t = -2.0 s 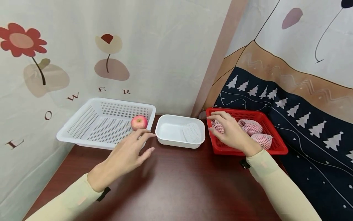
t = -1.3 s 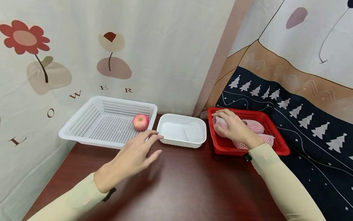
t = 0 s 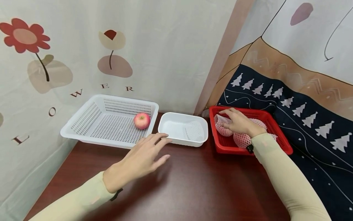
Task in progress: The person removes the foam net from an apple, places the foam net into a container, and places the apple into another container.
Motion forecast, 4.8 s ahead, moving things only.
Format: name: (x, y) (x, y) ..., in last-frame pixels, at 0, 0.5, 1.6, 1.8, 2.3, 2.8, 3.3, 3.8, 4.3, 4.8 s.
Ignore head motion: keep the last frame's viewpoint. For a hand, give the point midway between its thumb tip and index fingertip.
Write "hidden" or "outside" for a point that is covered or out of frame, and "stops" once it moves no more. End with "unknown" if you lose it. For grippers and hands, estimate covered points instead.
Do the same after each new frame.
left hand: (165, 148) (170, 150) (177, 155) (179, 156) (183, 158) (184, 157) (186, 157) (187, 153) (185, 151) (182, 151)
right hand: (216, 119) (218, 121) (218, 124) (218, 125) (219, 128) (218, 126) (217, 125) (217, 122) stops

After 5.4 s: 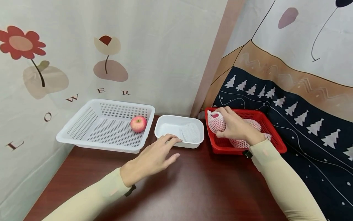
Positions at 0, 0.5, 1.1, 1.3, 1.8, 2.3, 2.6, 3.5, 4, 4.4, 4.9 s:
red apple: (217, 123) (211, 126) (202, 132) (199, 135) (192, 140) (188, 142) (187, 144) (183, 146) (180, 147) stops
white foam net: (216, 123) (210, 125) (202, 132) (198, 135) (192, 140) (188, 143) (187, 144) (181, 145) (179, 147) stops
left hand: (176, 149) (174, 147) (173, 144) (174, 143) (176, 142) (175, 144) (173, 143) (170, 146) (168, 149) (168, 151) (166, 153)
right hand: (211, 122) (205, 125) (195, 133) (191, 136) (185, 141) (181, 143) (179, 144) (176, 144) (174, 146) stops

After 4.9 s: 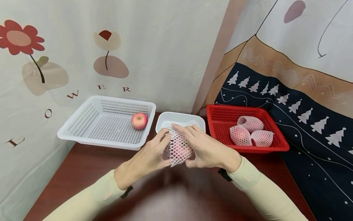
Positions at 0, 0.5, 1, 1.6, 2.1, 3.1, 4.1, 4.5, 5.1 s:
red apple: (180, 147) (178, 146) (174, 144) (172, 142) (173, 143) (170, 143) (162, 136) (157, 133) (156, 131)
white foam net: (179, 147) (177, 147) (175, 146) (175, 143) (177, 144) (178, 143) (185, 132) (184, 122) (179, 120)
left hand: (167, 150) (168, 151) (163, 149) (163, 147) (164, 148) (164, 145) (158, 137) (153, 133) (152, 132)
right hand: (175, 144) (174, 144) (174, 144) (175, 142) (177, 142) (181, 139) (189, 129) (189, 122) (182, 119)

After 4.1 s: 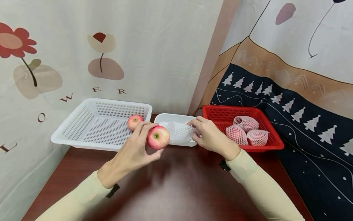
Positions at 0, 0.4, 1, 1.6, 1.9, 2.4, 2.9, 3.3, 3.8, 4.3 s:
red apple: (158, 138) (153, 134) (153, 133) (152, 132) (151, 130) (150, 129) (146, 128) (143, 124) (137, 121) (132, 118)
white foam net: (181, 133) (180, 124) (175, 122) (174, 127) stops
left hand: (154, 139) (149, 135) (148, 134) (147, 133) (147, 131) (146, 130) (142, 128) (138, 125) (132, 122) (127, 119)
right hand: (185, 130) (185, 123) (178, 120) (178, 125) (180, 126) (180, 125) (183, 125) (186, 126) (190, 128) (195, 129)

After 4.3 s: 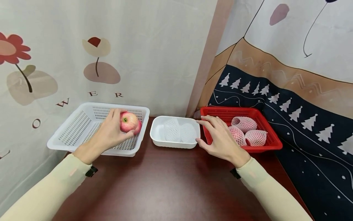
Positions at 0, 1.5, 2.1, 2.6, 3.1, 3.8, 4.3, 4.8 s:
red apple: (129, 122) (117, 118) (116, 119) (115, 122) (116, 123) (116, 125) stops
left hand: (124, 123) (111, 118) (109, 120) (109, 123) (109, 125) (111, 126) (114, 119) (115, 120)
right hand: (192, 131) (206, 131) (212, 129) (215, 128) (218, 127) (221, 126) (223, 125) (224, 125)

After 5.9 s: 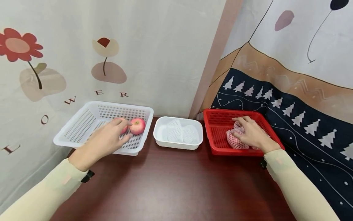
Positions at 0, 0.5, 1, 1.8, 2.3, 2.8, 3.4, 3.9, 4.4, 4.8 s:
apple wrapped in foam net: (236, 139) (236, 139) (236, 139) (236, 139) (236, 139) (235, 138) (234, 135) (232, 129) (229, 126) (222, 128)
left hand: (125, 131) (130, 136) (136, 140) (143, 145) (147, 148) (151, 149) (153, 149) (158, 150) (162, 151) (163, 151)
right hand: (228, 126) (231, 128) (229, 131) (230, 135) (227, 136) (227, 137) (226, 134) (224, 128) (221, 127) (214, 130)

